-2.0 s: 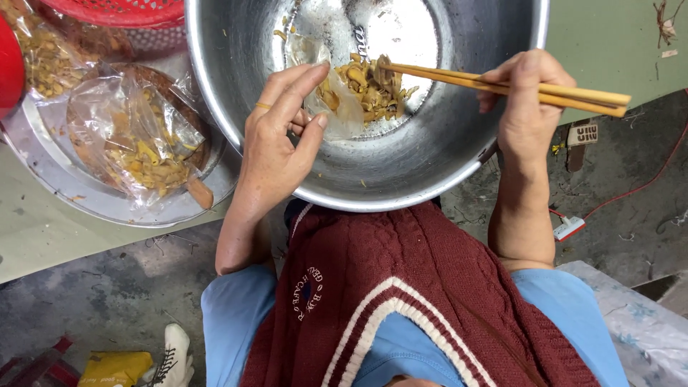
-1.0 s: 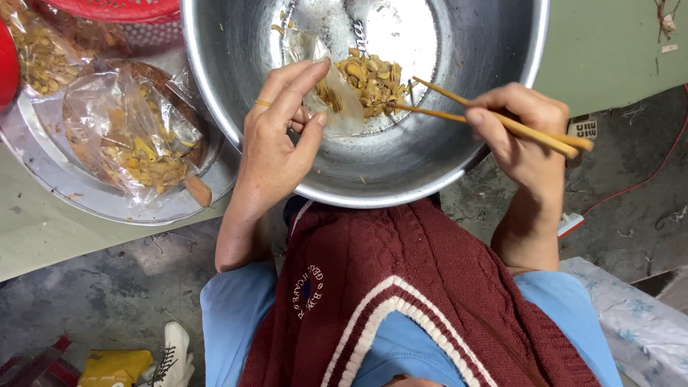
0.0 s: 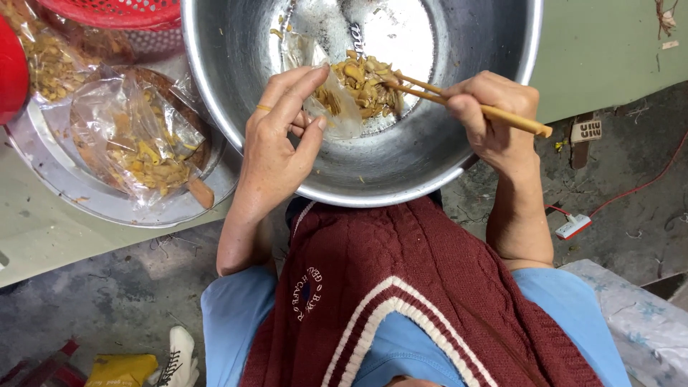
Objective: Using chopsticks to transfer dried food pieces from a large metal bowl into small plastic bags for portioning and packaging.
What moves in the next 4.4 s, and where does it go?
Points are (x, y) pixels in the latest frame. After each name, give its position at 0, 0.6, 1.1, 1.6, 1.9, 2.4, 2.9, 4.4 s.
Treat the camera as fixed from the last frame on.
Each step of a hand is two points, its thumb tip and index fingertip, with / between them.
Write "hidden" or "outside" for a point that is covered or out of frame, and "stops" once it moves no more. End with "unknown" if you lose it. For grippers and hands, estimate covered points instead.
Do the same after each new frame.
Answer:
pair of wooden chopsticks: (471, 105) (536, 129) (533, 136) (485, 115) (460, 111) (476, 105) (522, 115) (414, 119)
small clear plastic bag: (329, 95) (333, 96) (332, 96) (316, 92) (316, 88) (318, 90) (328, 90) (300, 91)
left hand: (317, 120)/(326, 71) (324, 118)/(335, 69) (320, 119)/(330, 70) (302, 113)/(305, 66) (300, 112)/(301, 64) (302, 111)/(305, 65) (314, 114)/(321, 65) (289, 114)/(286, 66)
right hand: (454, 99)/(445, 101) (622, 116)/(541, 121) (540, 128)/(504, 131) (466, 98)/(455, 108) (431, 107)/(435, 104) (469, 81)/(450, 96) (540, 100)/(515, 112) (384, 115)/(382, 107)

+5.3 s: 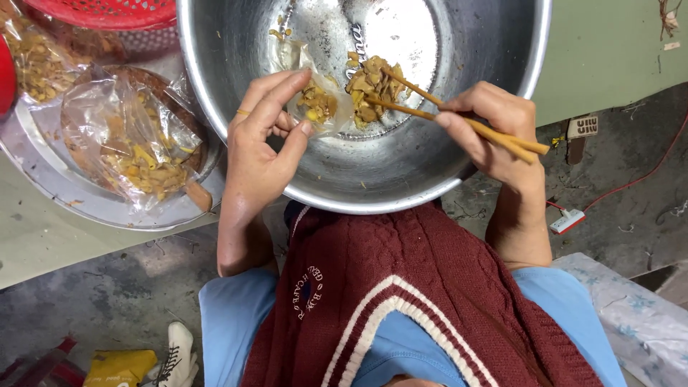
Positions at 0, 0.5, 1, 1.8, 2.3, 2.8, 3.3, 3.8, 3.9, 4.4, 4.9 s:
pair of wooden chopsticks: (460, 120) (504, 113) (480, 169) (481, 113) (535, 123) (516, 153) (479, 101) (535, 120) (532, 144) (536, 157) (480, 137)
small clear plastic bag: (316, 97) (318, 104) (334, 100) (334, 100) (336, 99) (333, 98) (299, 113) (324, 107) (331, 105) (330, 106) (321, 111)
left hand: (305, 123)/(306, 76) (309, 128)/(316, 79) (330, 124)/(343, 72) (320, 125)/(330, 76) (324, 123)/(337, 74) (321, 124)/(333, 74) (280, 128)/(280, 76) (309, 127)/(316, 76) (318, 128)/(328, 76) (316, 131)/(324, 77) (306, 131)/(311, 80)
right hand: (439, 118)/(446, 115) (520, 87)/(486, 100) (478, 183)/(468, 169) (472, 95)/(462, 110) (569, 116)/(523, 113) (534, 164)/(505, 158) (465, 94)/(460, 93) (569, 100)/(529, 111) (589, 143)/(542, 144) (541, 153)/(507, 151) (462, 129)/(453, 121)

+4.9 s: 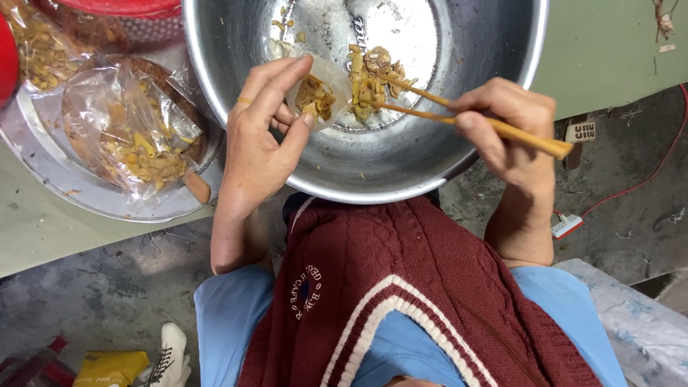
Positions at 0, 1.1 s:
pair of wooden chopsticks: (475, 119) (412, 137)
small clear plastic bag: (318, 94) (367, 65)
left hand: (303, 115)/(309, 62) (361, 103)/(329, 39)
right hand: (458, 113)/(449, 108) (388, 65)/(393, 68)

